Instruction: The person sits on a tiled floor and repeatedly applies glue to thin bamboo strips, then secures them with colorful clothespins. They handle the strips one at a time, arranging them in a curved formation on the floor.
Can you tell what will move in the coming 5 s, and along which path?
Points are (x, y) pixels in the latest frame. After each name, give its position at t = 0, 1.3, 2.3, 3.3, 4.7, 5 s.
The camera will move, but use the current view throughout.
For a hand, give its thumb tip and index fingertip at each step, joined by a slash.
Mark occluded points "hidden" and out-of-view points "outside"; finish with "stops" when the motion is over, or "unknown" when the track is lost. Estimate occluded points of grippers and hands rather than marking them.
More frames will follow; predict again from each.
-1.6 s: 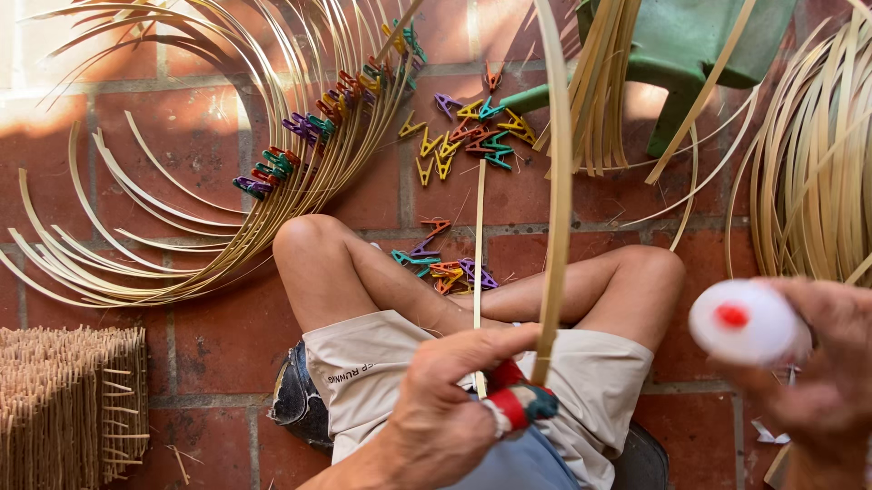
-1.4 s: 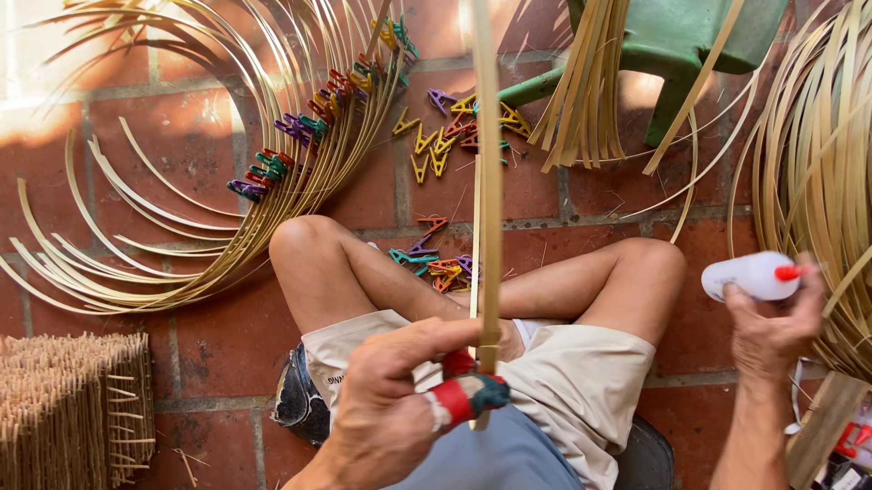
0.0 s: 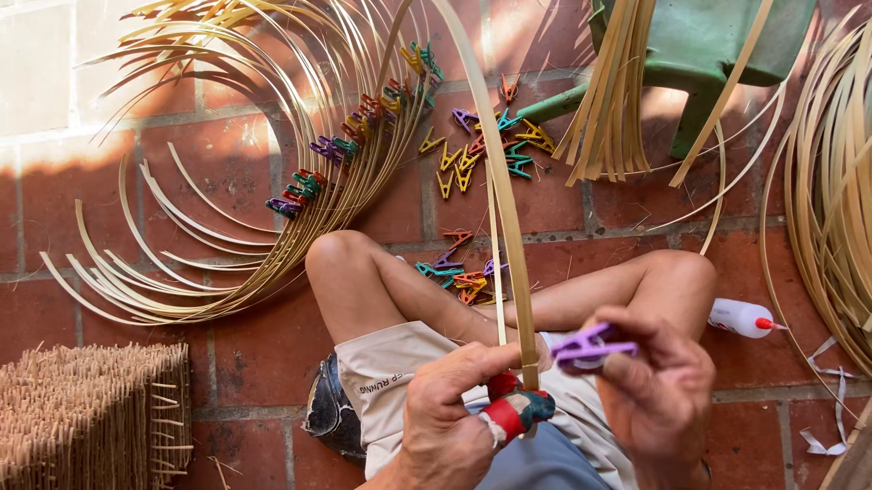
long curved bamboo strip: (508, 218) (438, 192) (551, 165) outside hidden hidden
purple clothespin: (591, 350) (516, 367) (588, 409) outside hidden hidden
teal clothespin: (516, 163) (516, 163) (456, 380) outside (260, 219) (260, 219)
left hand: (539, 408)/(537, 349) (472, 400)/(471, 352) (529, 399)/(536, 380) outside (373, 247)/(375, 230) (438, 266)/(442, 251)
right hand: (615, 345)/(605, 308) (522, 153)/(519, 160) (485, 396)/(467, 342) (661, 249)/(661, 236) (607, 114)/(608, 130) (615, 103)/(616, 112)

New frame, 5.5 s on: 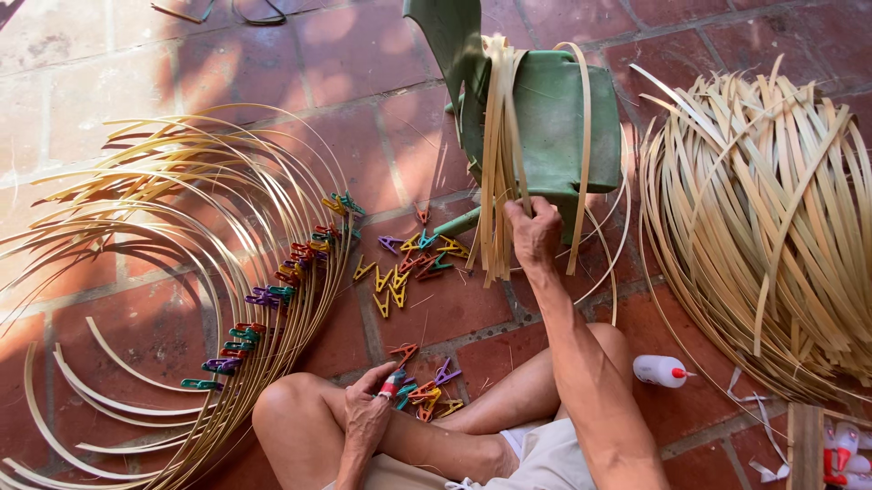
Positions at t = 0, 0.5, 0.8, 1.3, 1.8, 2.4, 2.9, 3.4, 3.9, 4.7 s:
long curved bamboo strip: (519, 157) (518, 160) (524, 162) (518, 129) (597, 86) (429, 317) (341, 388) (326, 412) (402, 359) (413, 355)
left hand: (394, 379)/(394, 363) (399, 377)/(400, 361) (400, 375)/(399, 360) (399, 376)/(400, 359) (404, 372)/(404, 358) (285, 106)/(339, 123) (44, 184)/(75, 180) (314, 481)/(303, 451) (389, 489)/(383, 449) (424, 466)/(416, 426)
right hand: (502, 203)/(506, 211) (501, 207)/(500, 206) (517, 204)/(515, 207) (512, 165)/(525, 174) (562, 142)/(561, 139) (493, 404)/(496, 392) (513, 413)/(491, 412) outside (430, 460)/(422, 450) (397, 327)/(385, 325)

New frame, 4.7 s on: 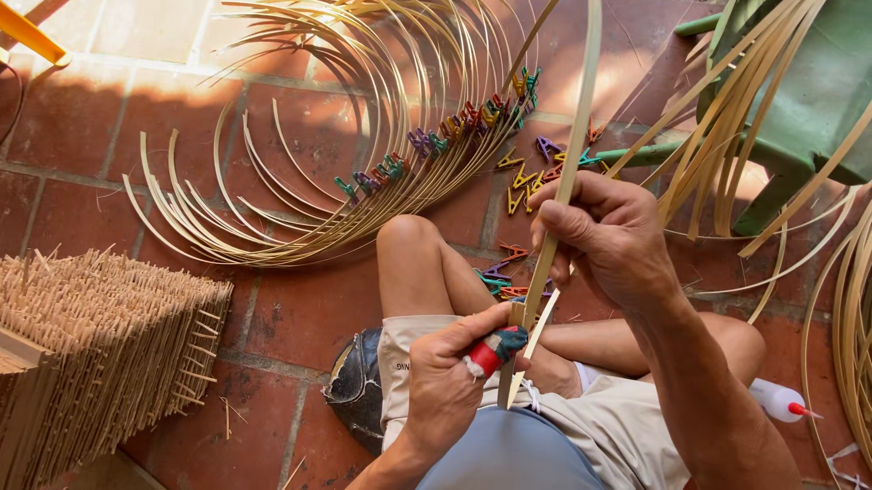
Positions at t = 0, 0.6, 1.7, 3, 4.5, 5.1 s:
white glue bottle with red nozzle: (778, 402) (778, 402) (778, 402) (778, 402) (778, 402) (818, 393)
long curved bamboo strip: (549, 245) (575, 238) (681, 322) (605, 316) (521, 283) (627, 320)
left hand: (506, 344)/(512, 310) (530, 342)/(537, 313) (572, 430)/(608, 387) (590, 440)/(600, 391) (512, 406)/(524, 343) (610, 448)/(627, 375)
right hand: (554, 209)/(537, 203) (558, 292)/(542, 247) (662, 365)/(662, 325) (590, 443)/(620, 435) (733, 450)/(756, 451) (764, 384)/(846, 382)

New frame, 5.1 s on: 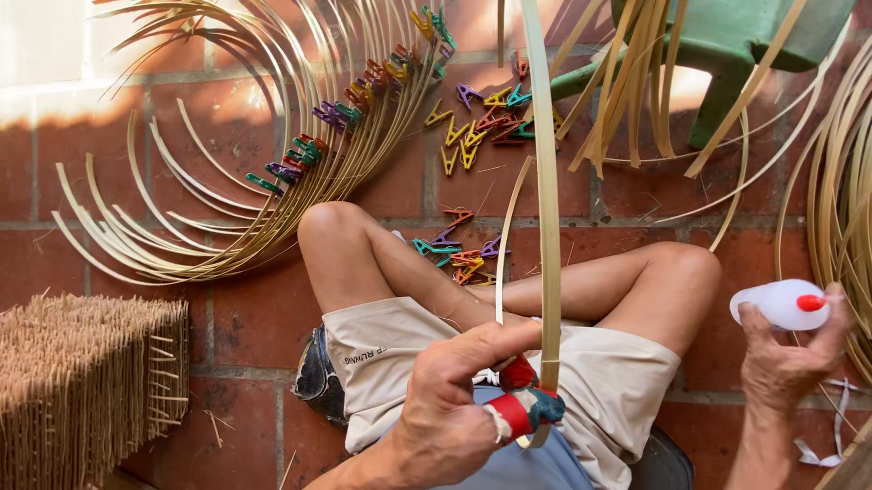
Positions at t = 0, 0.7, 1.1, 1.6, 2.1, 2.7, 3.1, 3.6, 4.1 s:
white glue bottle with red nozzle: (782, 305) (769, 413) (794, 429) (772, 398) (746, 333) (731, 333) stops
long curved bamboo strip: (550, 272) (604, 283) (608, 286) (603, 283) (484, 241) (477, 248) (532, 243) (583, 280) (592, 259)
purple clothespin: (492, 248) (492, 248) (492, 248) (492, 248) (492, 248) (492, 248) (519, 231) (594, 404) (600, 392)
left hand: (545, 410)/(554, 332) (585, 426)/(599, 339) (585, 426)/(603, 334) (581, 424)/(597, 339) (492, 384)/(488, 302) (472, 398)/(483, 333) (515, 389)/(521, 328) (535, 434)/(558, 366) (532, 417)/(552, 363)
right hand: (737, 301)/(821, 284) (721, 423)/(761, 375) (757, 438)/(778, 407) (736, 418)/(798, 362) (732, 313)/(799, 316) (523, 265)/(522, 243) (526, 248)/(515, 227) (639, 430)/(588, 375) (583, 212)/(574, 199)

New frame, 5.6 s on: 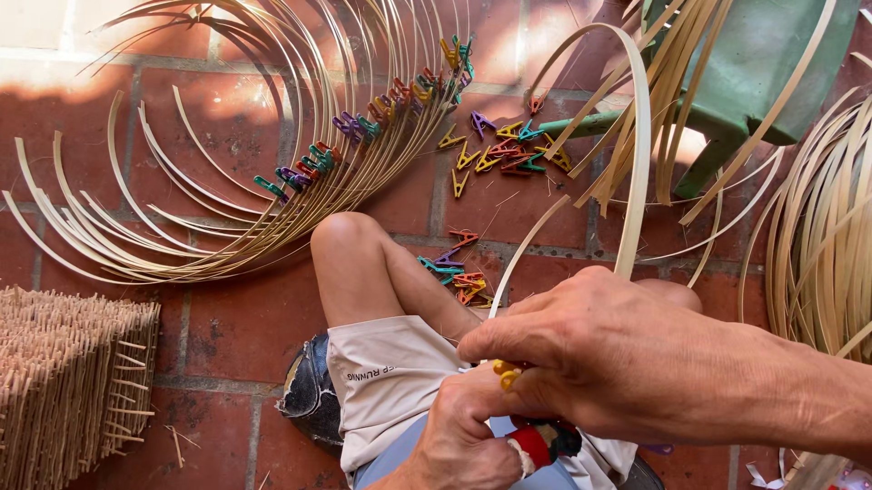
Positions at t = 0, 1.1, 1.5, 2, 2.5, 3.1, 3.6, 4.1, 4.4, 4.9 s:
long curved bamboo strip: (631, 238) outside (265, 173) (262, 215) hidden hidden hidden hidden hidden hidden
long curved bamboo strip: hidden hidden hidden hidden (486, 221) (375, 193) (340, 219) (517, 293) (594, 300) (544, 233)
yellow clothespin: (507, 372) (268, 210) (235, 188) (247, 199) (255, 201) stops
left hand: (548, 438)/(563, 410) outside (239, 205)/(242, 206) (239, 225)/(241, 211) (457, 120)/(477, 109) (264, 26)/(297, 18) outside (495, 346)/(507, 287) (508, 392)/(519, 334) (495, 367)/(500, 312)
right hand: (499, 399)/(466, 355) (614, 279)/(614, 273) (615, 294)/(617, 287) (588, 166)/(585, 159) (483, 291)/(483, 290) (477, 322)/(478, 320) (650, 225)/(645, 222) (802, 159)/(788, 153) (647, 272)/(641, 223) (551, 254)/(538, 230)

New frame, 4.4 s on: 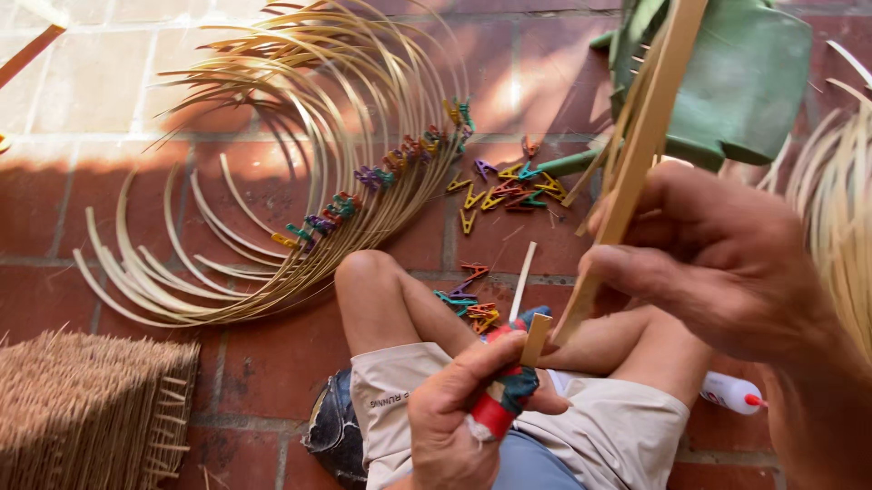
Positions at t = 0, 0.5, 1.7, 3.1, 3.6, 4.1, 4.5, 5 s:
white glue bottle with red nozzle: (732, 393) (732, 393) (732, 393) (753, 414) (774, 419) (767, 386) (777, 372) (743, 384)
long curved bamboo strip: (579, 299) (534, 247) (570, 312) (592, 302) (609, 304) (601, 297) (553, 294) (438, 283)
left hand: (511, 394)/(518, 339) (501, 376)/(502, 322) (568, 442)/(571, 365) (589, 433)/(588, 361) (600, 433)/(601, 362) (595, 430)/(595, 359) (551, 422)/(553, 356) (447, 420)/(444, 351)
right hand: (618, 267)/(610, 227) (539, 263)/(529, 245) (576, 393)/(557, 317) (732, 439)/(771, 375) (731, 449)/(741, 386) (739, 417)/(767, 349) (759, 365)/(806, 358) (627, 360)/(650, 350)

